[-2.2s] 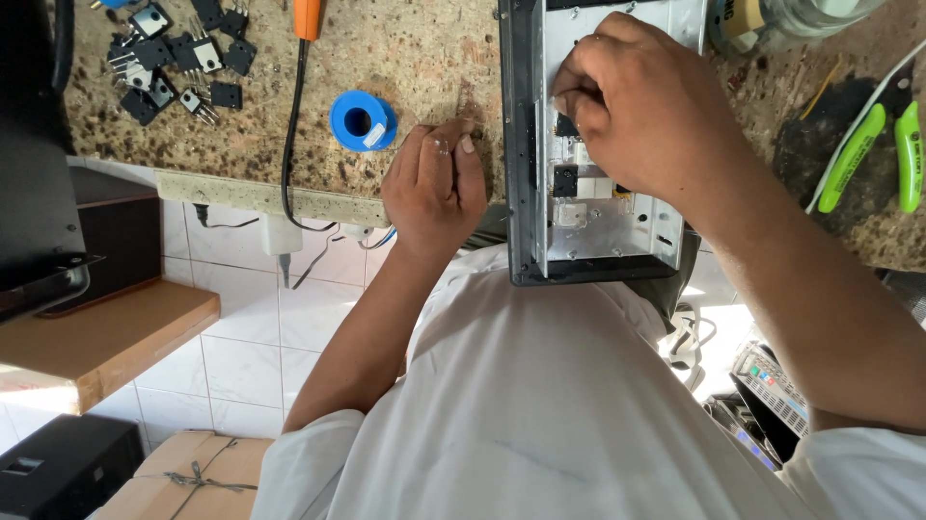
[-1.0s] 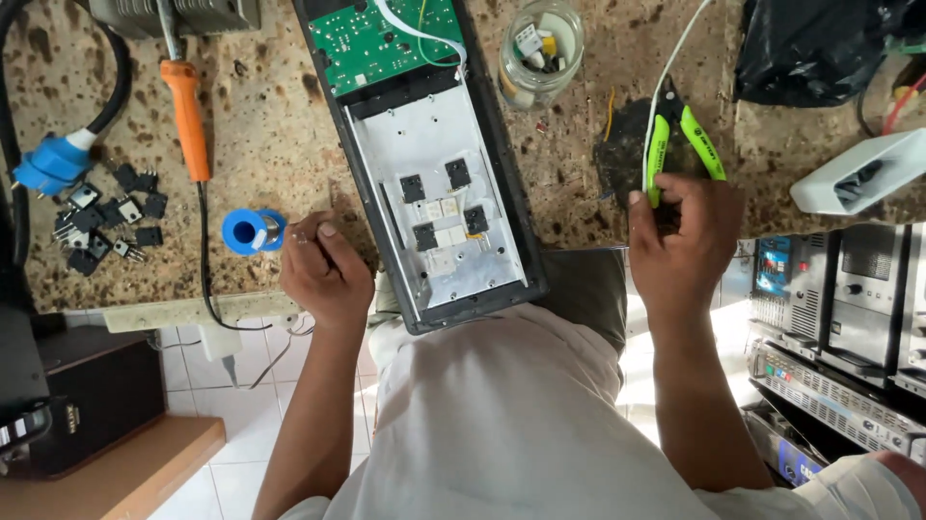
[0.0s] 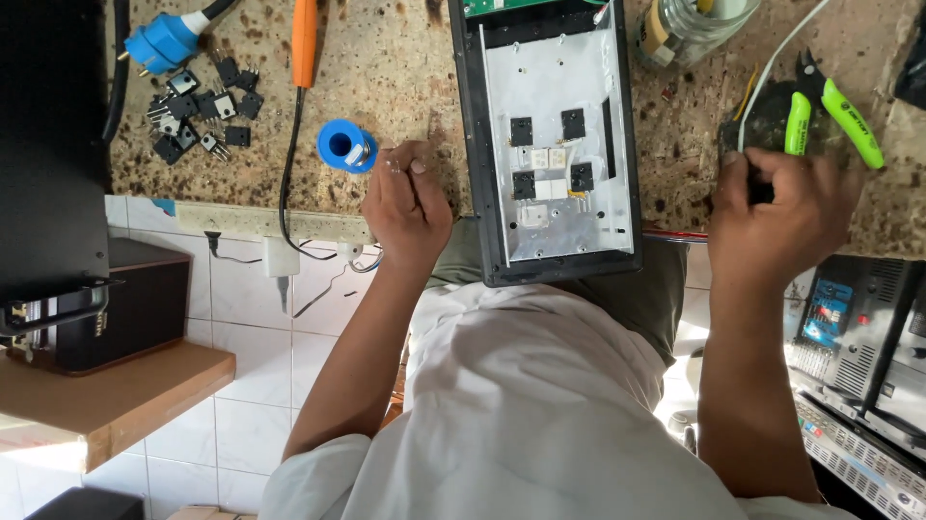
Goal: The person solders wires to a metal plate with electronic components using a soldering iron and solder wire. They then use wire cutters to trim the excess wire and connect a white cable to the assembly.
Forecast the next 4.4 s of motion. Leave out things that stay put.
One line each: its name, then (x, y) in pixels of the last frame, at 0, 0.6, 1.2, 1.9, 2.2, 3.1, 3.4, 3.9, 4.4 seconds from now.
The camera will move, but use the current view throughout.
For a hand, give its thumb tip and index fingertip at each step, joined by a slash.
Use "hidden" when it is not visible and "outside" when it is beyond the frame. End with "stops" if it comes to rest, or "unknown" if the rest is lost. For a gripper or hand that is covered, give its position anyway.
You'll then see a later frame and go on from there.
white cable: (771, 61) (808, 144) (727, 158) (761, 138) (749, 126) (653, 43) (646, 45) (649, 42) (634, 46)
left hand: (411, 163)/(422, 156) (350, 198)/(370, 218) (637, 319)/(634, 324) (578, 330)/(579, 323) (551, 321)/(541, 302) (411, 164)/(412, 157) (412, 164)/(415, 156) (439, 183)/(443, 175) (472, 203)/(484, 186)
right hand: (744, 159)/(752, 161) (708, 249)/(716, 220) (634, 328)/(640, 319) (597, 324)/(596, 305) (628, 270)/(584, 275) (561, 121)/(524, 140) (546, 127)/(521, 141) (553, 116)/(524, 144) (543, 115)/(516, 145)

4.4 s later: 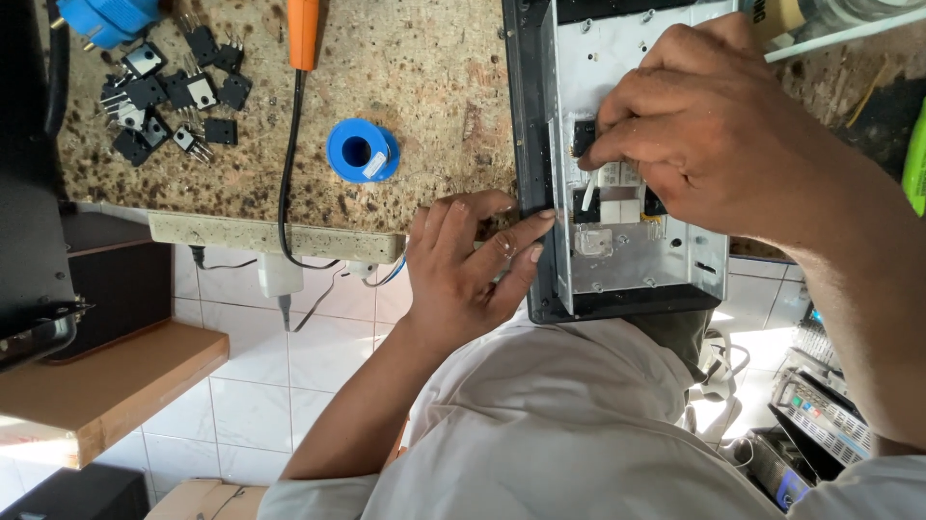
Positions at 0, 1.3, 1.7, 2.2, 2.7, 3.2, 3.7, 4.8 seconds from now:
white cable: (796, 51) (788, 58) (791, 59) (779, 58) (778, 64) (812, 52) (822, 43) (825, 40)
left hand: (532, 240)/(547, 218) (567, 306)/(561, 273) (641, 343)/(583, 240) (660, 319)/(573, 226) (672, 302)/(574, 220) (652, 280)/(569, 216) (643, 277)/(572, 217) (655, 280)/(577, 224)
right hand: (627, 126)/(590, 164) (611, 126)/(582, 150) (616, 134)/(594, 132) (600, 140)/(595, 131) (611, 123)/(601, 136) (602, 137)/(606, 108) (613, 109)/(616, 98) (611, 102)/(617, 92)

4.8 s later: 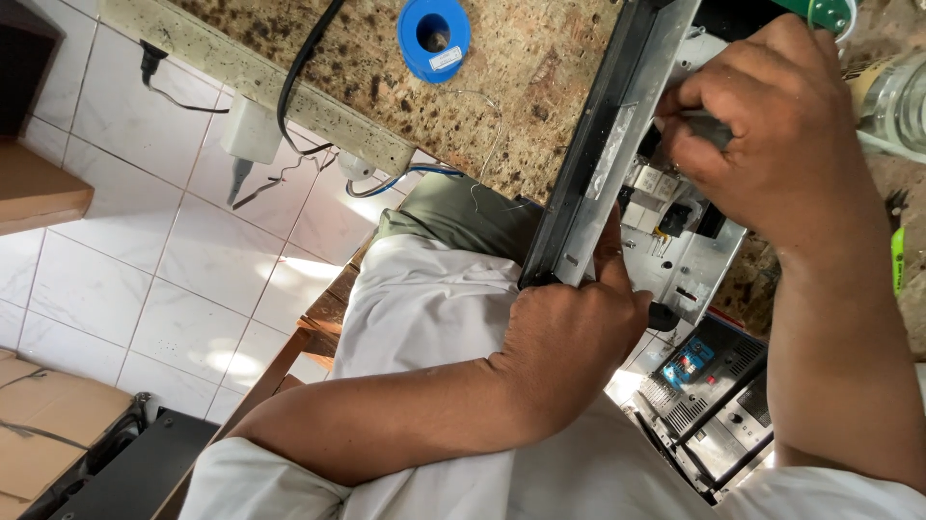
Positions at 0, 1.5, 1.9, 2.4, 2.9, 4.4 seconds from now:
white cable: (880, 144) (884, 147) (884, 147) (882, 143) outside (915, 255)
green-handled wire cutters: (897, 248) (897, 248) (897, 248) (897, 248) (897, 248) (869, 399)
left hand: (644, 291)/(604, 214) (641, 291)/(605, 205) (644, 291)/(607, 205) (645, 296)/(606, 203) (697, 401)/(687, 382) (755, 356)/(744, 360)
right hand: (678, 117)/(690, 110) (677, 98)/(692, 99) (678, 97)/(691, 99) (684, 99)/(687, 102) (801, 183)/(792, 199) (866, 414)/(840, 342)

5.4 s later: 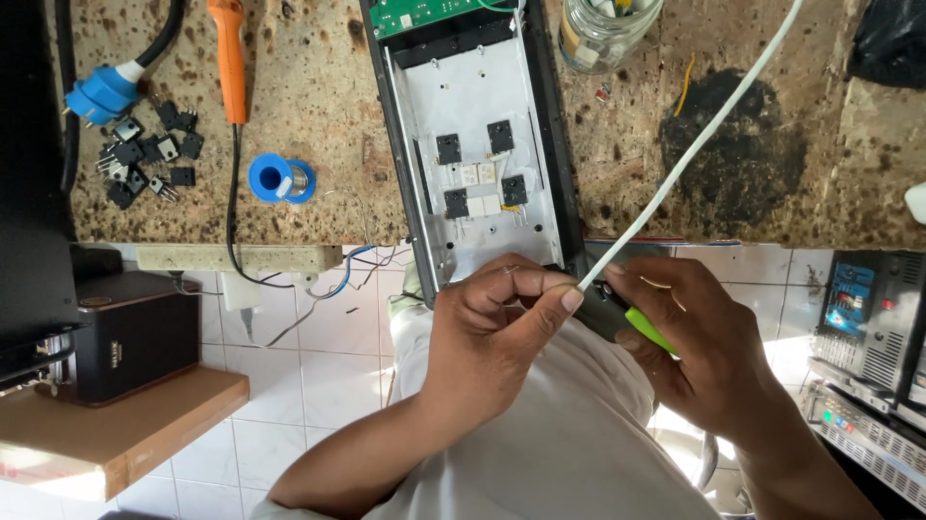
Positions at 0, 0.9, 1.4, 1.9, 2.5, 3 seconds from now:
white cable: (709, 133) (730, 139) (783, 131) (769, 125) (899, 149) (899, 149)
green-handled wire cutters: (637, 318) (641, 302) (679, 295) (672, 292) (736, 238) (750, 181)
left hand: (572, 292)/(576, 296) (591, 289)/(595, 281) (640, 272)/(637, 267) (620, 257)/(634, 254) (625, 288)/(633, 287) (562, 377)/(575, 370)
right hand: (623, 335)/(616, 272) (623, 318)/(632, 261) (664, 304)/(651, 265) (666, 285)/(663, 244) (709, 245)/(716, 199) (704, 195)/(760, 135)

